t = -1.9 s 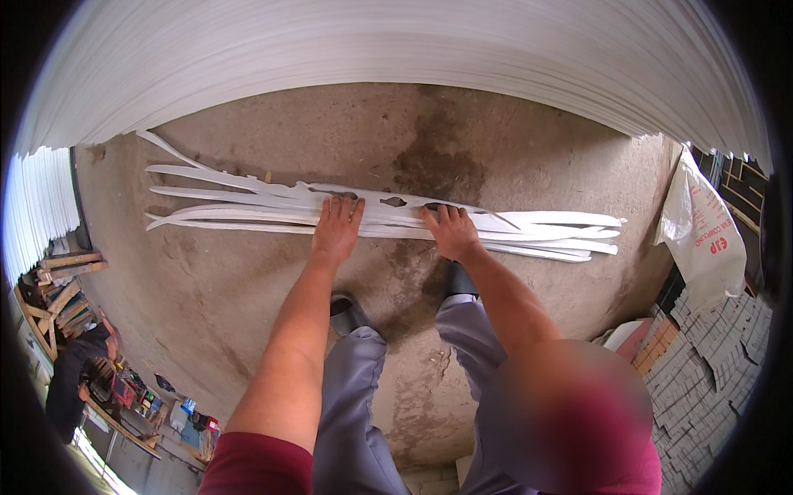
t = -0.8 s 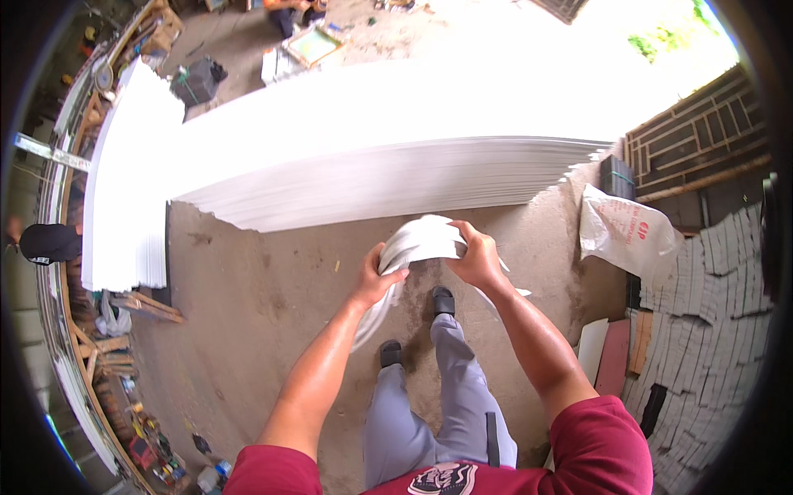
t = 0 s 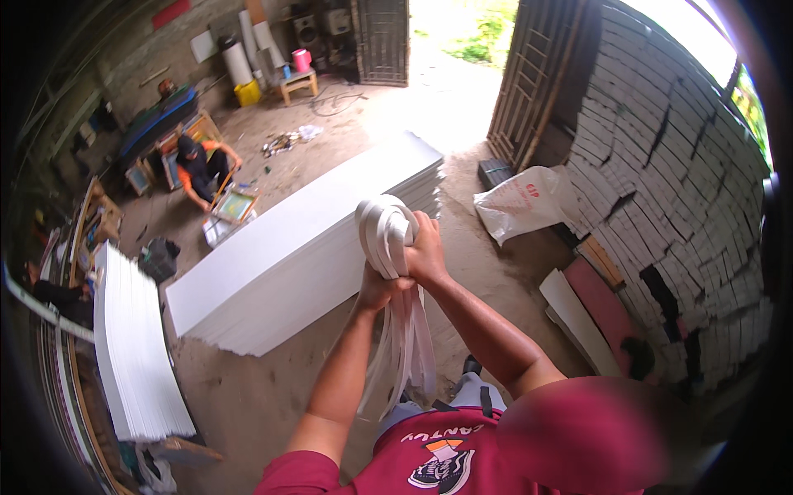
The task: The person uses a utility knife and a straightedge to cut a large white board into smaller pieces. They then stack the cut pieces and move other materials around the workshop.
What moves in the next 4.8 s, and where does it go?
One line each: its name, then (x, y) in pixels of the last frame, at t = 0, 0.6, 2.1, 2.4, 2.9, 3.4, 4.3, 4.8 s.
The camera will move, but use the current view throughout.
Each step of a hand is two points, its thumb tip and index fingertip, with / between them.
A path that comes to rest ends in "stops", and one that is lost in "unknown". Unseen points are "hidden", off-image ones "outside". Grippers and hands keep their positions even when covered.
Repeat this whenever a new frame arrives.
bundle of white offcut strips: (392, 247) (523, 200) (599, 164) (592, 185) (593, 226) (616, 257) (554, 202) (556, 182)
white sack with red print: (527, 203) (527, 203) (527, 203) (527, 203) (555, 196) (570, 175) (544, 186) (543, 179)
left hand: (411, 280)/(401, 246) (523, 196)/(517, 181) (582, 170)/(577, 175) (547, 210)/(532, 212) (564, 200)/(560, 205) (586, 187)/(585, 191) (531, 169)/(533, 177) (534, 165)/(537, 174)
right hand: (386, 241)/(405, 223) (527, 238)/(536, 193) (596, 175)/(604, 167) (598, 196)/(600, 189) (575, 218)/(573, 217) (542, 238)/(541, 237) (567, 206)/(570, 200) (572, 194)/(571, 196)

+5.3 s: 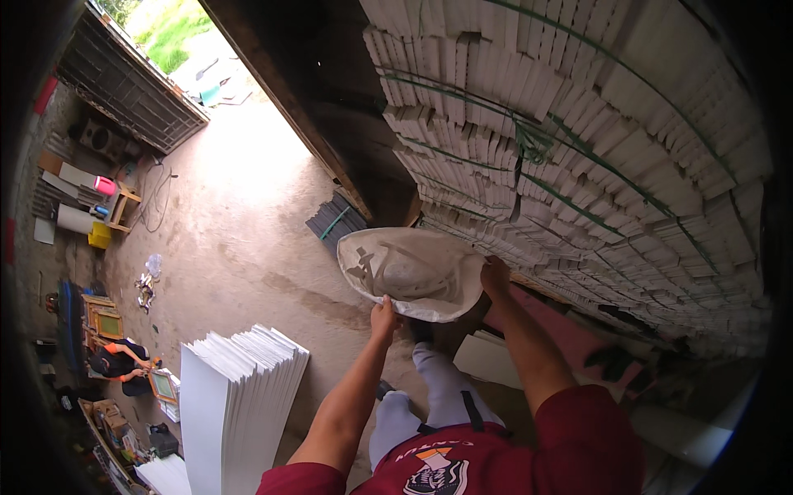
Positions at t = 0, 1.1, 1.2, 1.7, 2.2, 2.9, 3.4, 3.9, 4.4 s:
bunch of long white boards: (202, 415) (202, 415) (202, 415) (202, 415) (202, 415) (202, 415) (202, 415) (202, 415) (232, 443)
left hand: (388, 294)/(395, 304) (349, 367)/(358, 365) (327, 403)/(336, 398) outside/(312, 491) outside outside outside outside/(220, 492) outside/(224, 490)
right hand: (488, 264)/(487, 259) (378, 352)/(372, 335) (341, 391)/(334, 378) (294, 482)/(292, 474) (273, 493)/(268, 487) outside/(228, 486) (237, 485)/(221, 475) (240, 479)/(224, 473) (239, 477)/(224, 471)

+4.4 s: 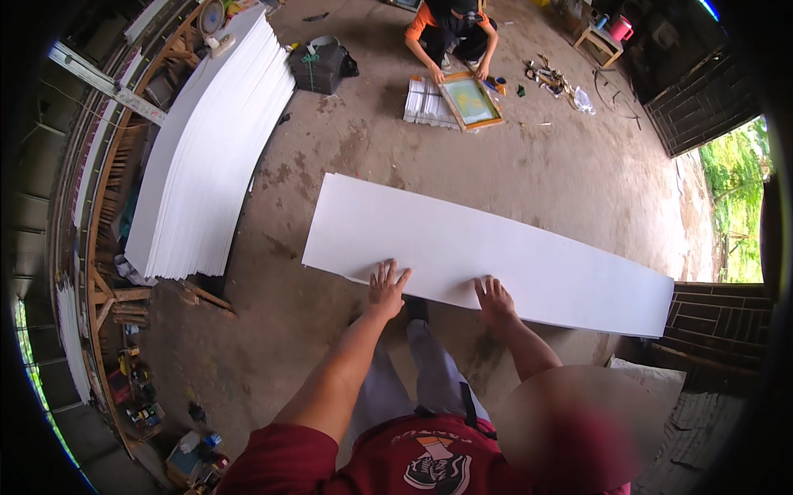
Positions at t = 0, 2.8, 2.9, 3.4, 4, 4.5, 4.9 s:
bunch of long white boards: (477, 256) (456, 267) (456, 266) (445, 273) (468, 279) (465, 283) (376, 265)
left hand: (402, 302)/(409, 269) (382, 275)/(369, 259) (383, 272)/(369, 256) (386, 287)/(384, 267) (378, 286)/(376, 268) (360, 291)/(361, 276) (274, 342)/(270, 325)
right hand: (481, 309)/(478, 280) (504, 297)/(517, 273) (524, 297)/(535, 274) (496, 299)/(509, 285) (556, 307)/(563, 296) (579, 314)/(573, 293) (512, 239)/(489, 232)

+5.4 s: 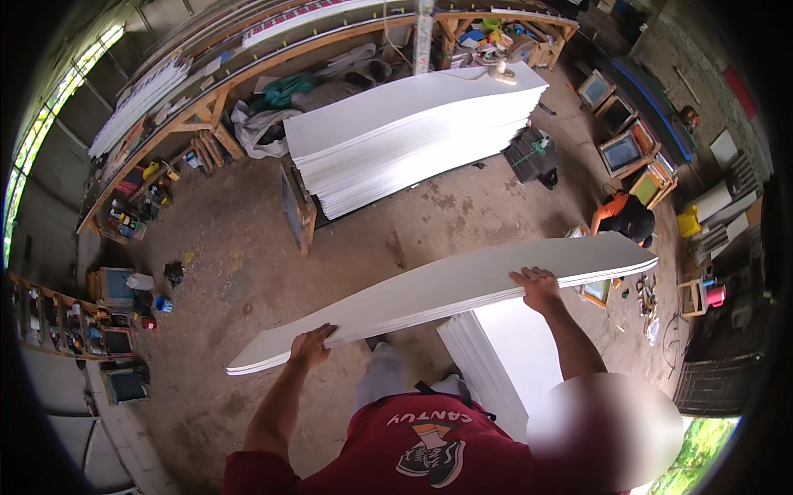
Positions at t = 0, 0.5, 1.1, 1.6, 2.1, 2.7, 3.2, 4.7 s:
bunch of long white boards: (434, 290) (398, 246) (400, 235) (415, 233) (416, 229) (417, 228) (407, 229) (403, 222)
left hand: (327, 344)/(335, 324) (307, 328)/(321, 301) (359, 291)/(364, 275) (385, 277)/(393, 262) (384, 274)/(388, 259) (374, 280)/(380, 264) (376, 276)/(384, 261) (367, 257)/(379, 242)
right hand: (528, 290)/(513, 274) (462, 251)/(444, 233) (452, 222)/(443, 211) (437, 243)/(448, 244) (438, 237)/(447, 240) (436, 239)/(445, 240) (432, 241)/(447, 242) (427, 225)/(441, 230)

